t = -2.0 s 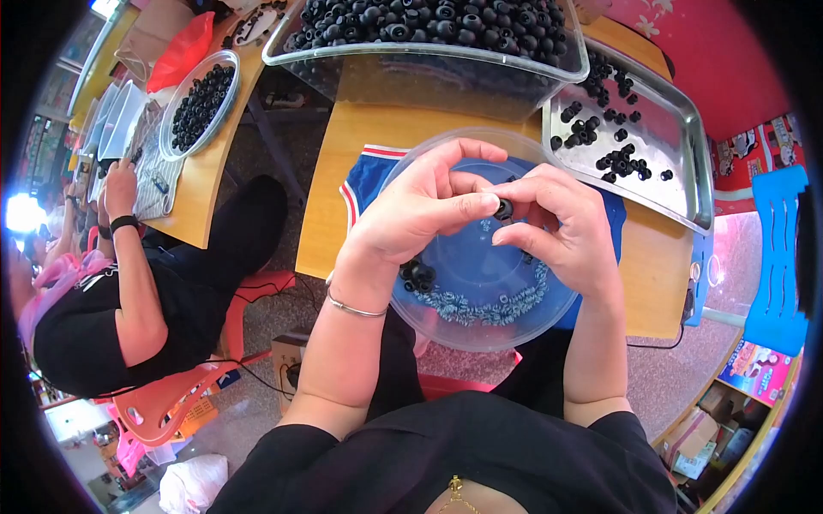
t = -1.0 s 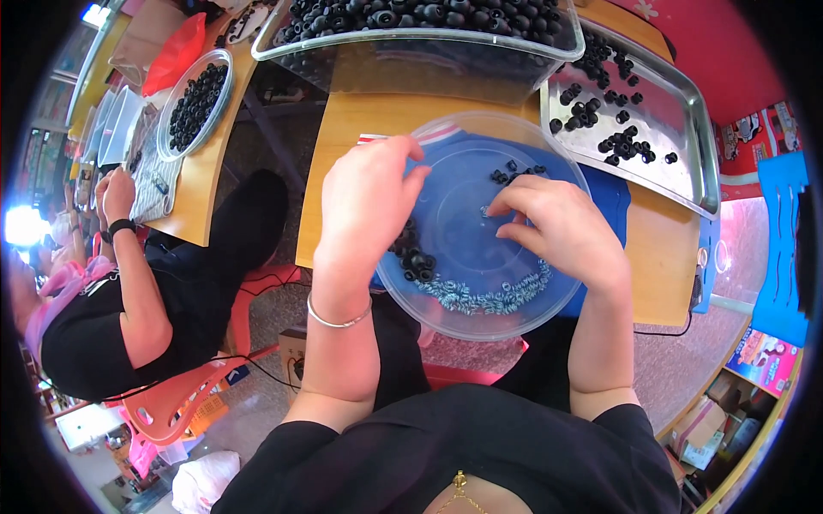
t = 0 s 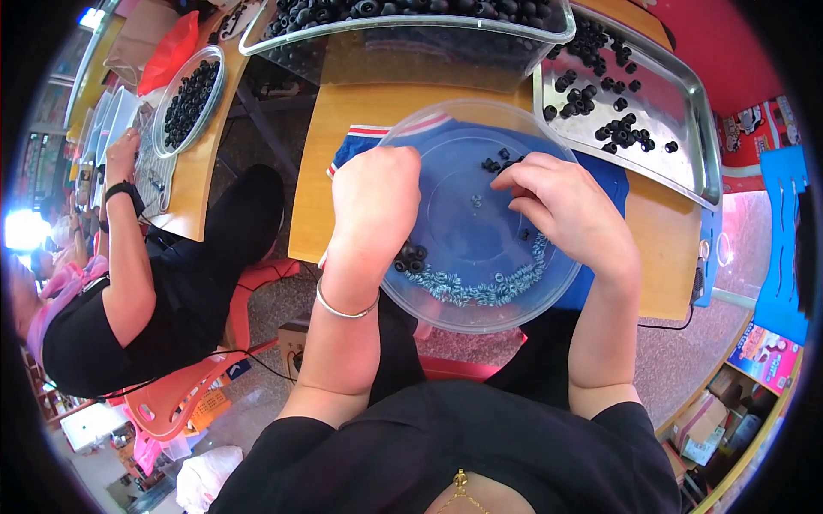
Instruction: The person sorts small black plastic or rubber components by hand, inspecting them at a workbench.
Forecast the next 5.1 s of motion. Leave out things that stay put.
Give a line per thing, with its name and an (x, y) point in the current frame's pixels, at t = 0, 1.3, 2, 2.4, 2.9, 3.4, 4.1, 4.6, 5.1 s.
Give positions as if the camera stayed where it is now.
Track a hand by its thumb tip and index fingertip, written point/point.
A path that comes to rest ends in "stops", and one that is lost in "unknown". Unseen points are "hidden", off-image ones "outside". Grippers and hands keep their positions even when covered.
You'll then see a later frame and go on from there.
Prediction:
round black plastic bead: hidden hidden hidden hidden hidden (431, 167) hidden hidden (417, 148)
round black plastic bead: hidden hidden hidden hidden (403, 193) (481, 166) (484, 154) (473, 146) (433, 122)
small metal spring: hidden hidden hidden hidden hidden (507, 165) (505, 155) (470, 137) (434, 121)
left hand: (405, 181)/(407, 172) (391, 221)/(386, 195) (386, 208)/(383, 196) (383, 210)/(389, 192) (391, 195)/(395, 178) (480, 172)/(485, 151) (482, 161)/(507, 133) (461, 140)/(478, 128) (418, 112)/(446, 101)
right hand: (525, 198)/(512, 182) (510, 191)/(514, 181) (514, 178)/(521, 165) (512, 180)/(518, 166) (507, 181)/(513, 166) (506, 169)/(516, 150) (502, 163)/(520, 147) (513, 166)/(524, 149) (539, 220)/(534, 209)

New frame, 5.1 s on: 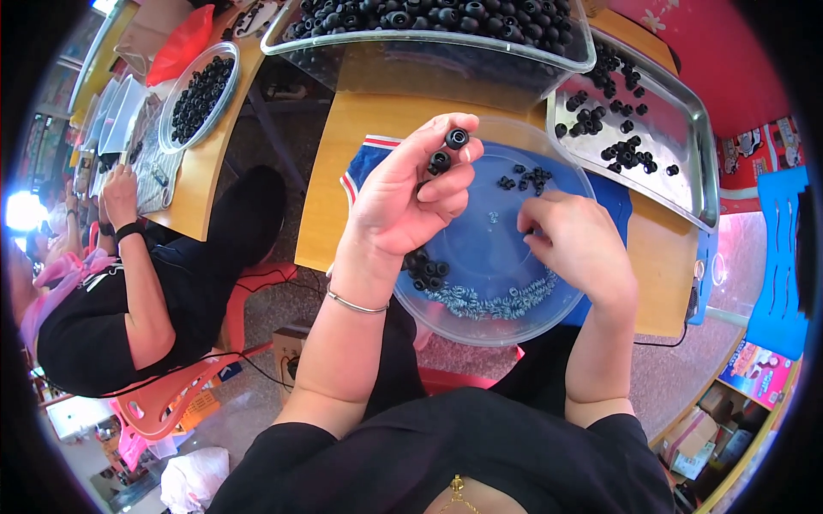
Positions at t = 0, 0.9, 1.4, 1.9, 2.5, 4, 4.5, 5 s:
round black plastic bead: (440, 162) hidden hidden (445, 172) (454, 177) (449, 175) (451, 179) (454, 182)
round black plastic bead: (457, 137) (469, 134) (462, 148) (499, 171) (511, 177) (506, 180) (509, 180) (507, 194)
small metal spring: (458, 137) (470, 133) (486, 153) (501, 175) (513, 178) hidden hidden hidden
small black plastic plunger: (536, 249) (536, 249) (483, 262) (530, 189) (527, 191) (517, 185) (519, 185) (515, 205)
left hand: (443, 127)/(470, 118) (451, 130)/(467, 110) (435, 153)/(451, 123) (482, 165)/(498, 147) (498, 172)/(512, 156) (497, 169)/(511, 163) (497, 170)/(514, 166) (499, 184)/(510, 164)
right hand: (546, 237)/(542, 226) (515, 259)/(512, 243) (499, 261)/(498, 249) (530, 197)/(535, 174) (523, 198)/(541, 177) (508, 196)/(531, 185) (511, 193)/(534, 180) (507, 214)/(522, 182)

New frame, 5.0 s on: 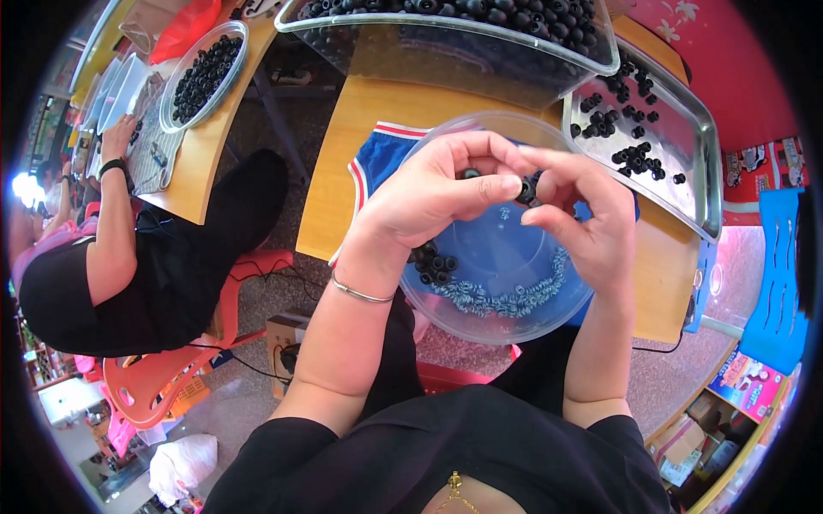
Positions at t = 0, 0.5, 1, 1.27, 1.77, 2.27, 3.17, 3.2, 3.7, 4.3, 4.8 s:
round black plastic bead: (471, 175) (470, 185) (441, 170) (425, 162) (454, 170) (465, 184) hidden hidden hidden hidden hidden
round black plastic bead: (525, 190) (524, 218) (475, 166) (447, 141) hidden hidden hidden hidden hidden hidden hidden
round black plastic bead: hidden hidden hidden (446, 215) (446, 215) (446, 215) (446, 215) (446, 215) (446, 215) (483, 189) (541, 155)
small metal spring: hidden hidden hidden (505, 213) (513, 200) (519, 196) (537, 178) (540, 184) (552, 174) (563, 162) (559, 162)
left hand: (518, 180)/(528, 160) (527, 207)/(527, 154) (516, 167)/(527, 157) (449, 109)/(473, 131) (509, 166)/(504, 168) (525, 203)/(517, 188) (497, 27)/(489, 41) outside/(486, 1) (491, 26)/(477, 20) (483, 204)/(480, 182) (522, 151)/(539, 132)
right hand: (524, 210)/(541, 179) (514, 234)/(527, 198) (509, 213)/(527, 176) (526, 212)/(521, 192) (525, 207)/(528, 191) (529, 205)/(539, 191) (557, 185)/(564, 174) (558, 188)/(564, 177) (569, 180)/(576, 169) (574, 170)/(581, 158) (567, 170)/(580, 159)

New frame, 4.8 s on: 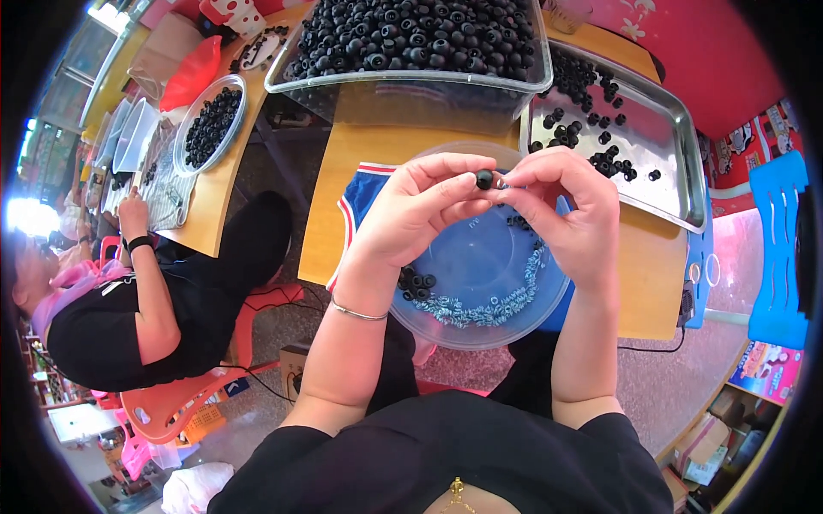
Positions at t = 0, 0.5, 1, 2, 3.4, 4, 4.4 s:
round black plastic bead: (485, 179) (483, 188) (453, 162) (467, 175) (474, 188) (472, 195) (473, 197)
small metal spring: (502, 182) (477, 171) (456, 162) (470, 175) hidden hidden hidden
small black plastic plunger: hidden hidden hidden (506, 173) (483, 193) stops
left hand: (470, 177)/(487, 158) (472, 182)/(481, 167) (440, 158)/(459, 140) (454, 173)/(470, 154) (467, 188)/(475, 168) (461, 182)/(478, 174) (466, 185)/(484, 179)
right hand: (512, 188)/(519, 177) (496, 200)/(509, 191) (505, 196)/(503, 187) (517, 178)/(512, 156) (496, 194)/(500, 180) (489, 201)/(493, 189) (491, 208)/(496, 198)

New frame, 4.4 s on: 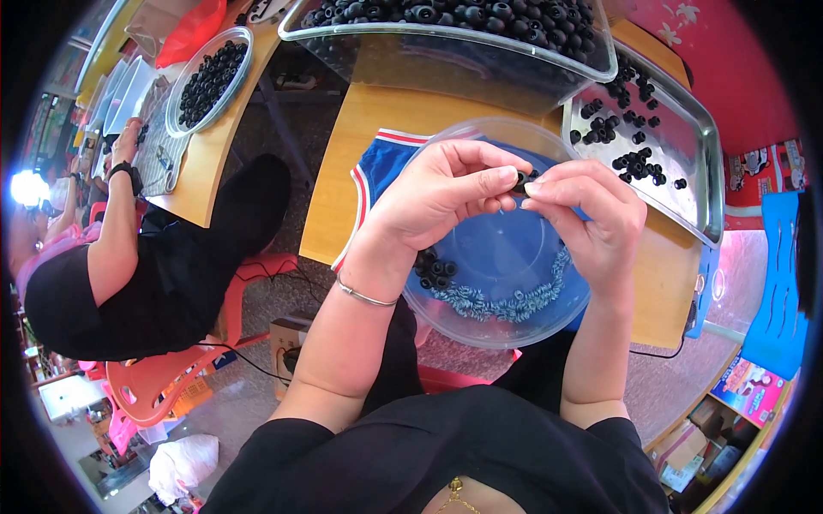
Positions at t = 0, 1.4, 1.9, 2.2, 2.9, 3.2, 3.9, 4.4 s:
round black plastic bead: (519, 181) hidden hidden (454, 182) hidden hidden hidden hidden
round black plastic bead: hidden hidden hidden (506, 207) (497, 162) (506, 167) (524, 180) (520, 180)
small metal spring: hidden hidden (501, 210) (504, 211) (509, 212) (540, 178) (530, 181) (523, 182)
left hand: (510, 167)/(527, 161) (446, 138)/(468, 146) (491, 163)/(500, 170) (507, 193)/(509, 183) (493, 157)/(511, 150) (491, 152)/(508, 145) (512, 165)/(514, 162) (509, 163)/(527, 158)
right hand: (533, 195)/(544, 186) (492, 247)/(485, 229) (469, 279)/(462, 264) (522, 220)/(521, 192) (530, 211)/(529, 204) (542, 182)/(550, 165) (528, 195)/(546, 185) (526, 194)/(546, 178)

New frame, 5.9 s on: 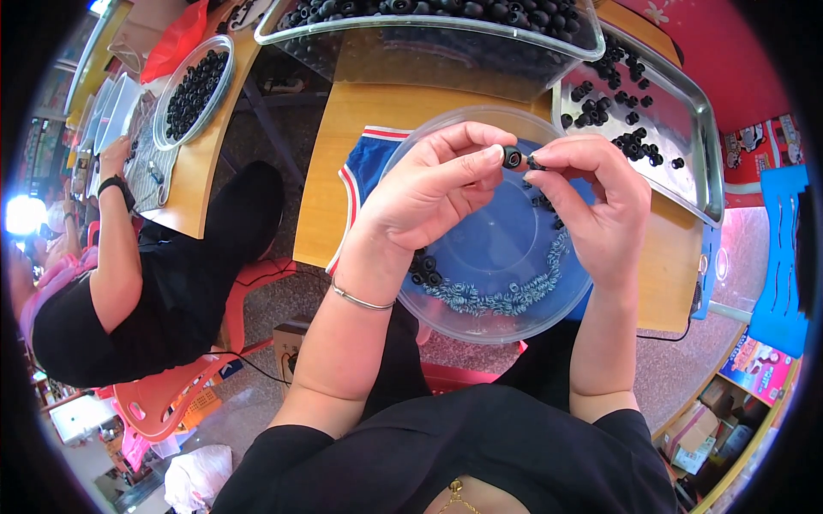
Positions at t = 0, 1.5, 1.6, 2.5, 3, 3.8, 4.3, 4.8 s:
round black plastic bead: (512, 157) (515, 185) (514, 194) (422, 141) hidden hidden hidden hidden
round black plastic bead: hidden hidden hidden hidden (462, 263) (497, 154) (495, 152) (485, 148)
small black plastic plunger: (535, 162) (520, 197) (521, 205) hidden hidden hidden hidden hidden
left hand: (495, 147)/(511, 133) (513, 169)/(517, 154) (516, 173)/(515, 147) (417, 87)/(440, 123) (458, 113)/(476, 140) (496, 154)/(510, 138) (484, 141)/(504, 135) (480, 129)/(500, 133)
right hand: (533, 171)/(546, 150) (522, 204)/(523, 164) (519, 215)/(518, 174) (453, 274)/(439, 257) (482, 252)/(474, 242) (551, 204)/(552, 193) (549, 207)/(545, 199) (551, 204)/(558, 194)

